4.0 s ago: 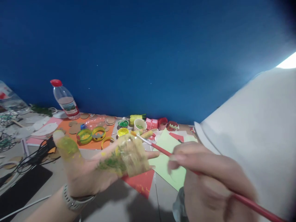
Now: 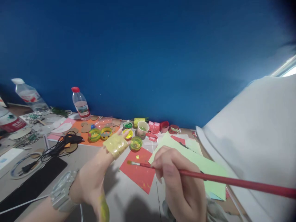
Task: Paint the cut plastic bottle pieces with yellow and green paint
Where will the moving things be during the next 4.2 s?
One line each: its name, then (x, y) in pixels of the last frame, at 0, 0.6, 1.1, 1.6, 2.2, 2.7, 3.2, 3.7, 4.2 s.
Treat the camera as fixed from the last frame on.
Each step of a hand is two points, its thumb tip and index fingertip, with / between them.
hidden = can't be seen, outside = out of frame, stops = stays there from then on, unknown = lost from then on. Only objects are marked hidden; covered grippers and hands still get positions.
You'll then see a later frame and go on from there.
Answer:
red-handled paintbrush: (203, 176) (191, 175) (203, 157) (212, 155) (222, 160) (186, 159) (192, 168) (177, 153) (175, 159)
wide pale-yellow plastic bottle ring: (116, 145) (119, 146) (120, 147) (113, 158) (107, 162) (103, 164) (103, 157) (103, 147) (103, 147)
left hand: (118, 210)/(129, 142) (125, 209)/(134, 143) (132, 220)/(141, 143) (123, 183)/(116, 170) unknown
right hand: (160, 162)/(153, 175) (164, 159)/(154, 164) (175, 147)/(163, 158) (217, 144)/(199, 154) (193, 145)/(178, 158) (165, 156)/(164, 169) (170, 163)/(170, 175) (176, 145)/(167, 155) (171, 151)/(165, 159)

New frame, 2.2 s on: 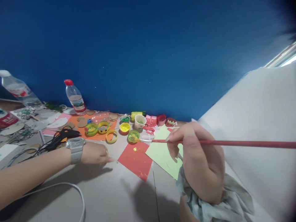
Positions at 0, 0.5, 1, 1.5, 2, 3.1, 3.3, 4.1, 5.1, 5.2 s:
red-handled paintbrush: (213, 142) (180, 148) (185, 157) (172, 142) (171, 148) (133, 104) (132, 105) stops
wide pale-yellow plastic bottle ring: (104, 153) (100, 156) (99, 149) (99, 139) stops
right hand: (186, 131)/(171, 144) (160, 146)/(160, 158) (165, 153)/(165, 164) (171, 136)/(163, 145) (167, 142)/(161, 149) (125, 108)/(127, 112) (125, 109)/(126, 112) (123, 112)/(125, 110) (125, 110)/(126, 113) (125, 110)/(126, 112)

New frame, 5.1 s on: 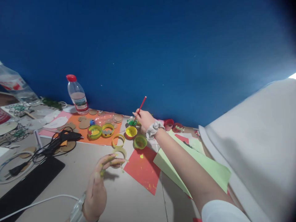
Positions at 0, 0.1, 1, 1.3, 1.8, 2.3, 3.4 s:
red-handled paintbrush: (140, 109) (140, 109) (145, 107) (143, 106) (141, 107) (140, 106) (173, 157)
left hand: (98, 170)/(110, 157) (98, 169)/(111, 157) (103, 166)/(112, 158) (103, 165)/(113, 158) (105, 166)/(113, 158) (107, 165)/(114, 158) (158, 194)/(157, 200)
right hand: (134, 112)/(135, 116) (134, 112)/(135, 115) (139, 110)/(140, 112) (137, 110)/(138, 113) (135, 111)/(136, 114) (135, 110)/(135, 112) (170, 152)/(166, 157)

